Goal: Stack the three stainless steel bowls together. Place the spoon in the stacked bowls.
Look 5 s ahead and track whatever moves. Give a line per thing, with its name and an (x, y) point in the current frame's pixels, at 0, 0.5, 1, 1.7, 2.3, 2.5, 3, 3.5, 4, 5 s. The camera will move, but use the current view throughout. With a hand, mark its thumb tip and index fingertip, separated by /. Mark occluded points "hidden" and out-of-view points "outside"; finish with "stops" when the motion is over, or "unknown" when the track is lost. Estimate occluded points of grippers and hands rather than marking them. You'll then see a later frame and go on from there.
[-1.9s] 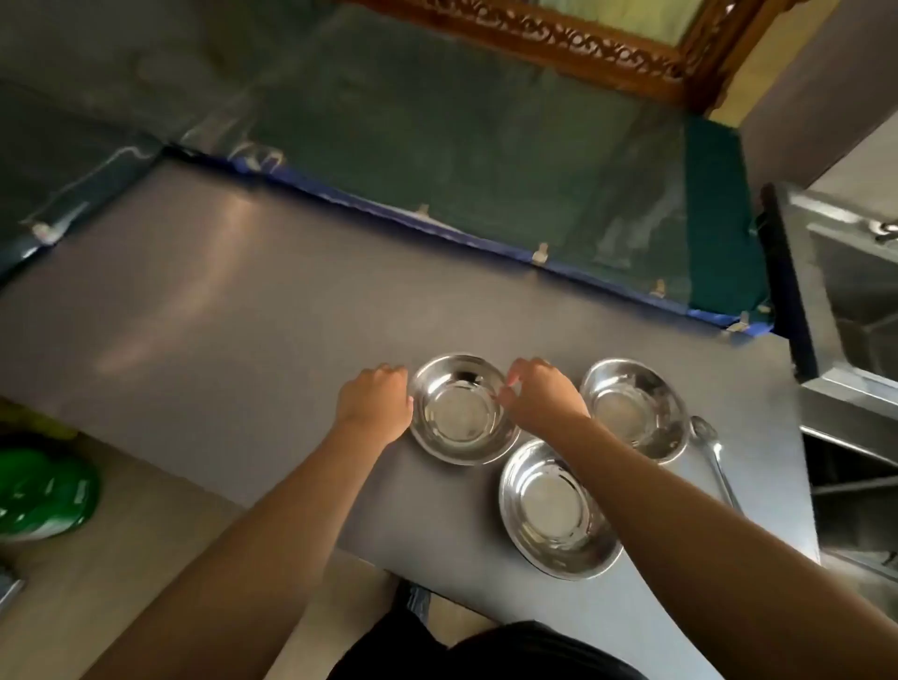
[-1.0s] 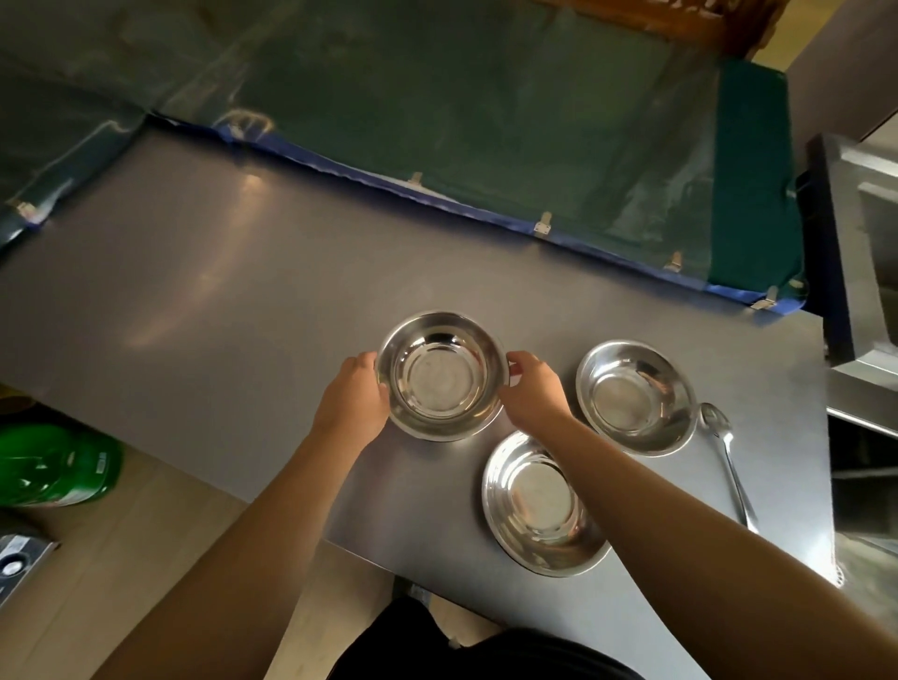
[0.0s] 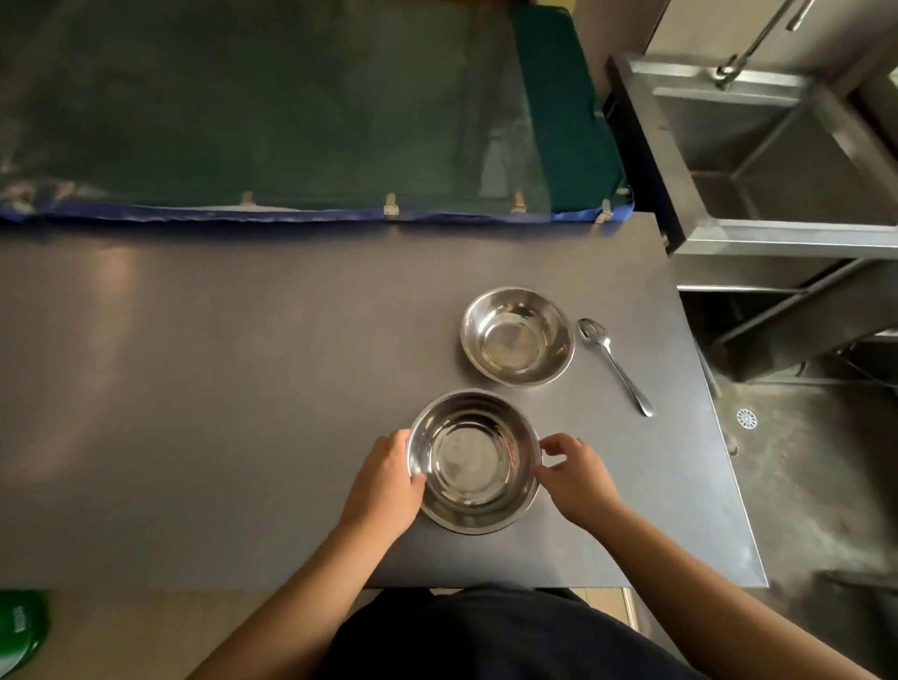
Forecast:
stainless steel bowl: (473, 461) (470, 465) (473, 409) (520, 337) (519, 339) (517, 341) (518, 340) (519, 345) (521, 360) (524, 369)
metal spoon: (615, 365) (615, 365) (615, 365) (615, 365) (615, 365) (615, 365) (615, 365) (602, 348) (591, 348) (505, 390)
left hand: (421, 470)/(412, 436) (431, 466)/(414, 437) (425, 396)/(413, 378) (476, 331)/(471, 310) (470, 348)/(470, 321) (474, 343)/(467, 321) (468, 348)/(468, 316) (468, 358)/(467, 323) (473, 373)/(469, 337) (483, 398)/(468, 361)
right hand: (532, 463)/(537, 446) (523, 466)/(534, 445) (530, 413)/(537, 399) (574, 348)/(575, 334) (567, 344)/(566, 334) (564, 343)/(566, 334) (592, 344)/(593, 334) (620, 363)/(616, 359) (600, 345)/(597, 342) (534, 394)/(530, 398)

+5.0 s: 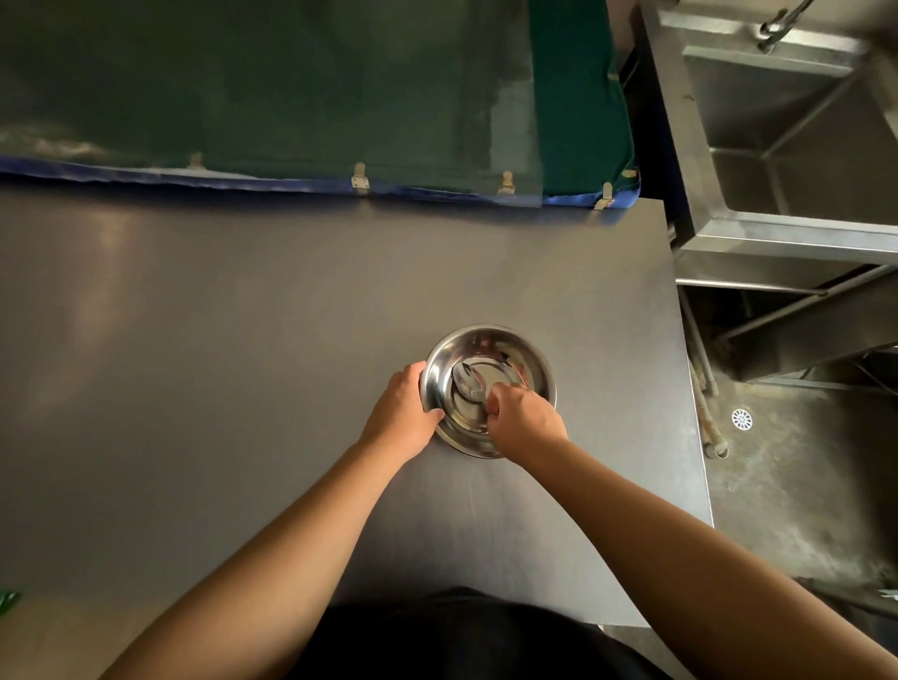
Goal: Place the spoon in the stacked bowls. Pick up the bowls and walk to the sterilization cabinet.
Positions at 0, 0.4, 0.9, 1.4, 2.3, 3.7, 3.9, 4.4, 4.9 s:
stainless steel bowl: (488, 381) (484, 391) (485, 394) (484, 415) outside hidden hidden hidden hidden
metal spoon: (477, 391) (494, 423) stops
left hand: (441, 410)/(428, 367) (442, 389)/(425, 358) (422, 389)/(427, 352) (413, 403)/(427, 362) outside unknown
right hand: (498, 410)/(493, 413) (537, 377)/(537, 362) (546, 410)/(545, 392) (545, 457)/(548, 433) outside unknown

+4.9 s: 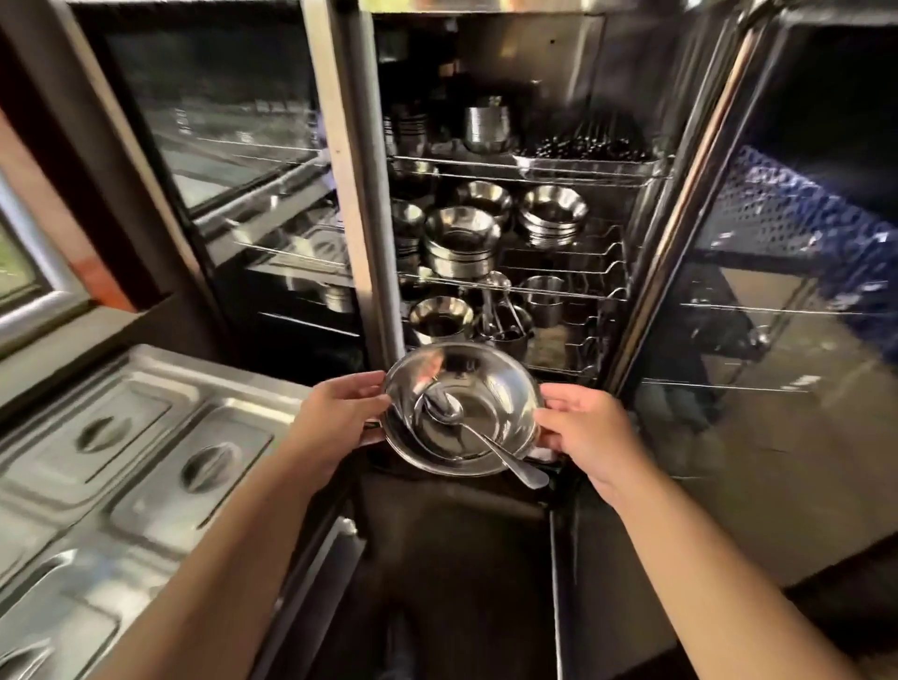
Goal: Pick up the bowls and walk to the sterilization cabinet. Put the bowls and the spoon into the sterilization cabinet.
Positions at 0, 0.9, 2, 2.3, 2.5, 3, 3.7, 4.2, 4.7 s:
stainless steel bowl: (462, 408) (558, 265) (576, 266) stops
metal spoon: (483, 437) (483, 437) (483, 437) (570, 250) (569, 251) (542, 285) (520, 320) (517, 311) hidden
left hand: (388, 400)/(394, 381) (515, 244)/(517, 244) (546, 257)/(540, 249) (525, 291)/(525, 274) (512, 305)/(510, 282) (489, 305)/(507, 280) (492, 308)/(507, 278) (494, 311)/(506, 280) (502, 306)/(506, 281)
right hand: (536, 421)/(525, 396) (593, 267)/(596, 261) (596, 261)/(603, 254) (581, 267)/(591, 273) (586, 273)/(585, 278) (554, 288)/(552, 286) (535, 335)/(530, 337) (518, 333)/(518, 333) (522, 322)/(525, 321)

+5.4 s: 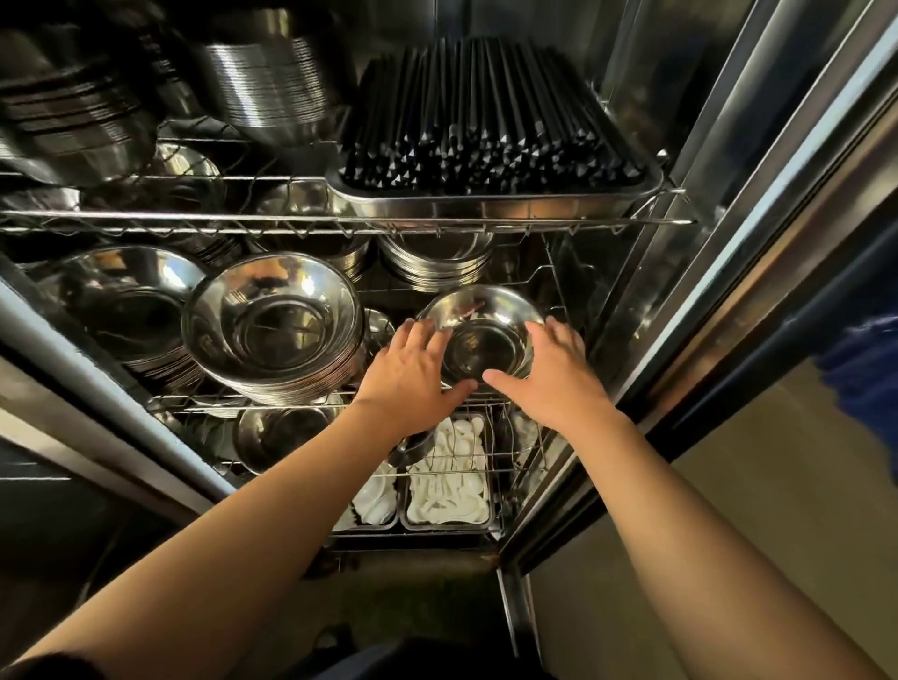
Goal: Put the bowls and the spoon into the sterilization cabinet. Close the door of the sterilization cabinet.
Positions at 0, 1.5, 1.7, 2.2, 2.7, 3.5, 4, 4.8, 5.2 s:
stainless steel bowl: (480, 336) (443, 344) (440, 344) stops
glass sterilization cabinet door: (786, 477) (786, 477) (786, 477) (786, 477) (786, 477) outside outside hidden outside
left hand: (474, 381)/(442, 322) (429, 395)/(427, 369) (417, 395)/(417, 369) (405, 410)/(390, 365) outside/(469, 597) unknown
right hand: (485, 370)/(530, 318) (464, 370)/(499, 330) (462, 378)/(494, 336) (473, 410)/(493, 366) outside unknown

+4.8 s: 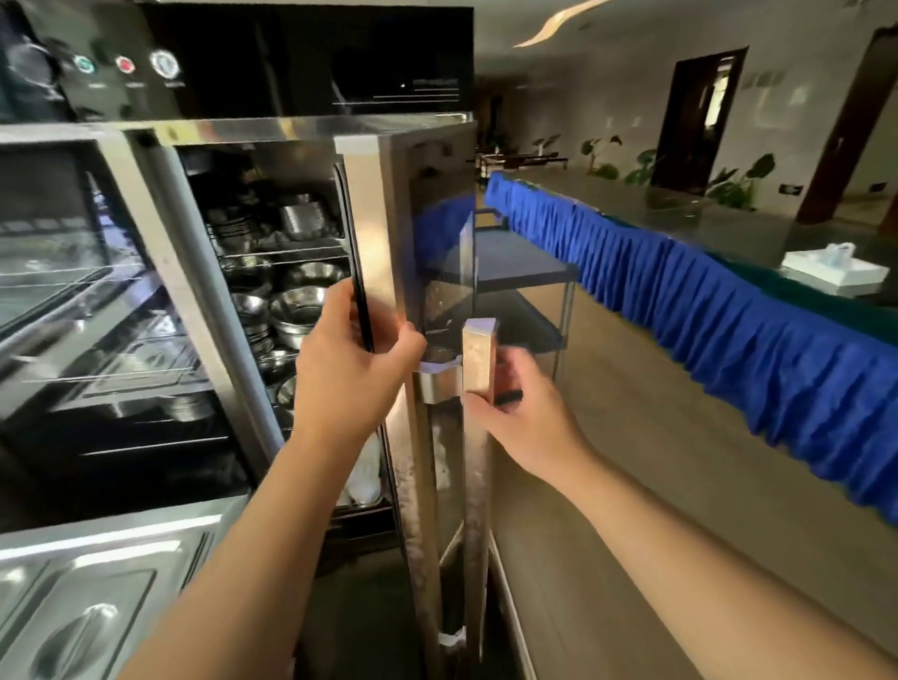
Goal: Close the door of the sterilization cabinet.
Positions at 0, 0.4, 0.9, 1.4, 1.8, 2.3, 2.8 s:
glass sterilization cabinet door: (428, 393) (370, 366) (349, 305) (340, 284) stops
left hand: (410, 332)/(391, 319) (259, 305)/(250, 296) (159, 270)/(166, 271) (168, 305)/(141, 278) (180, 281)/(141, 248) stops
right hand: (461, 398)/(473, 352) (319, 396)/(330, 384) (205, 371)/(228, 381) (187, 339)/(193, 335) (187, 323)/(199, 319) (201, 309)/(207, 310) (201, 306)/(214, 317)

